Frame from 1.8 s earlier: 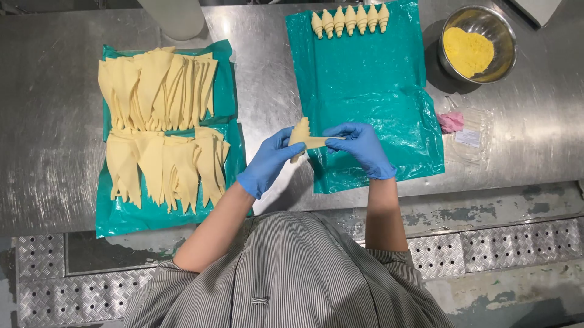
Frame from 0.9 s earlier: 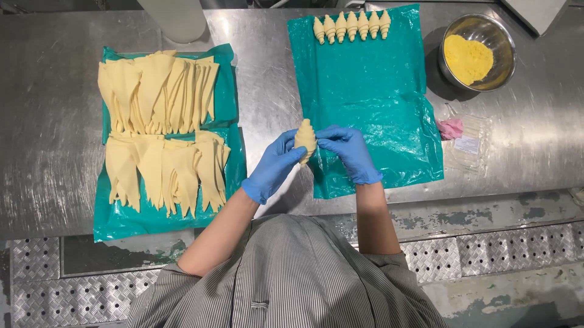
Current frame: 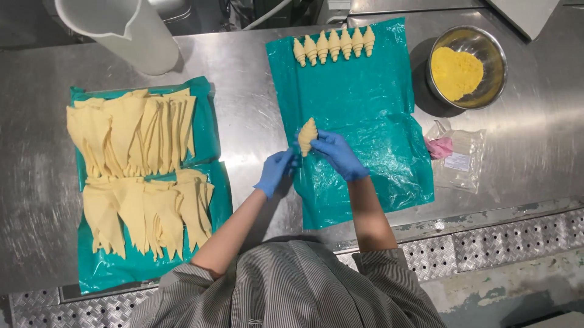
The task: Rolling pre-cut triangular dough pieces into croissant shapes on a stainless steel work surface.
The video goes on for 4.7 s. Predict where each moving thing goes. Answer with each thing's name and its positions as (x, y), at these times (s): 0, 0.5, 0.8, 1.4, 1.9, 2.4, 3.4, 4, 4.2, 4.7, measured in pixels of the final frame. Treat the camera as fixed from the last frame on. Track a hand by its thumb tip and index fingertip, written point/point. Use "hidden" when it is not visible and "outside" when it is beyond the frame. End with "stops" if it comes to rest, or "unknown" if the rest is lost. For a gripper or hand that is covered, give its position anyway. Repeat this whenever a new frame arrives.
rolled dough croissant: (308, 136) (392, 46) (381, 37) stops
triangular croissant dough piece: hidden hidden hidden hidden hidden hidden (251, 207) (259, 193) (259, 188) (258, 180)
left hand: (289, 155)/(295, 161) (293, 168)/(283, 170) (294, 169)/(284, 169) (295, 172)/(285, 176) (155, 180)/(152, 172) (123, 187)/(123, 184) (241, 221)/(241, 195) (269, 207)/(272, 199) (270, 212)/(274, 206) (273, 224)/(274, 218)
right hand: (315, 140)/(304, 133) (383, 48)/(393, 43) (376, 41)/(386, 32) (364, 61)/(375, 47) (264, 190)/(260, 175) (260, 204)/(254, 189) (250, 200)/(240, 189) (250, 187)/(245, 178) (247, 167)/(244, 163) (240, 120)/(238, 124)

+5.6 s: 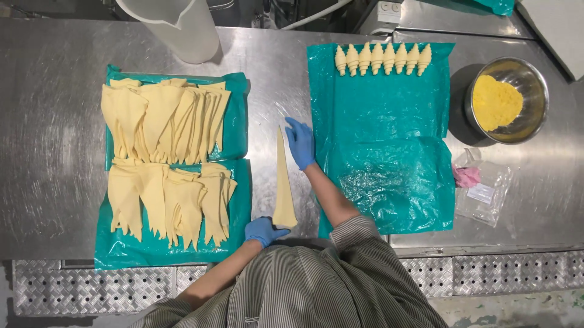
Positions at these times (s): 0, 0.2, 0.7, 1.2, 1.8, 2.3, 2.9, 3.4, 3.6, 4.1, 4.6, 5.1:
triangular croissant dough piece: (284, 187) (285, 184) (290, 184) (289, 182) (287, 181) (285, 178) (285, 178) (283, 179) (283, 176) (281, 170) (284, 164) (311, 197)
left hand: (288, 231)/(271, 230) (282, 230)/(273, 223) (286, 225)/(284, 218) (287, 213)/(284, 210) (281, 213)/(282, 210) (281, 230)/(286, 213) (285, 221)/(281, 202) (285, 230)/(288, 211) (287, 224)/(289, 205) (285, 204)/(288, 190) (291, 182)/(291, 178) (305, 198)/(311, 182)
right hand: (284, 131)/(287, 120) (298, 186)/(295, 180) (293, 223)/(292, 217) (290, 218)/(291, 213) (296, 212)/(298, 208) (291, 229)/(288, 213) (291, 221)/(288, 202) (293, 224)/(290, 206) (292, 217)/(289, 199) (292, 198)/(286, 186) (308, 178)/(307, 164) (322, 200)/(318, 192)

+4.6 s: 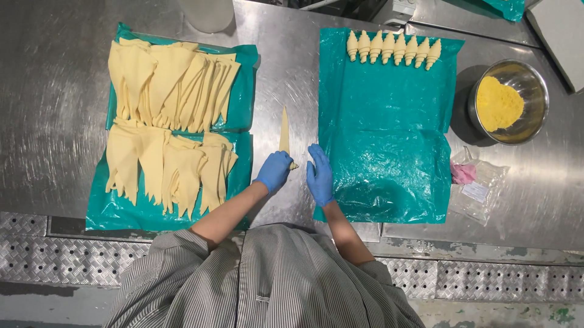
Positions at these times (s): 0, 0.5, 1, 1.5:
triangular croissant dough piece: (285, 149) (311, 177) (332, 208) (339, 219)
left hand: (290, 167)/(290, 163) (306, 175)/(313, 162) (325, 211)/(333, 189) (338, 226)/(344, 202)
right hand: (308, 162)/(309, 148) (322, 182)/(318, 175) (345, 213)/(350, 214) (351, 223)/(355, 224)

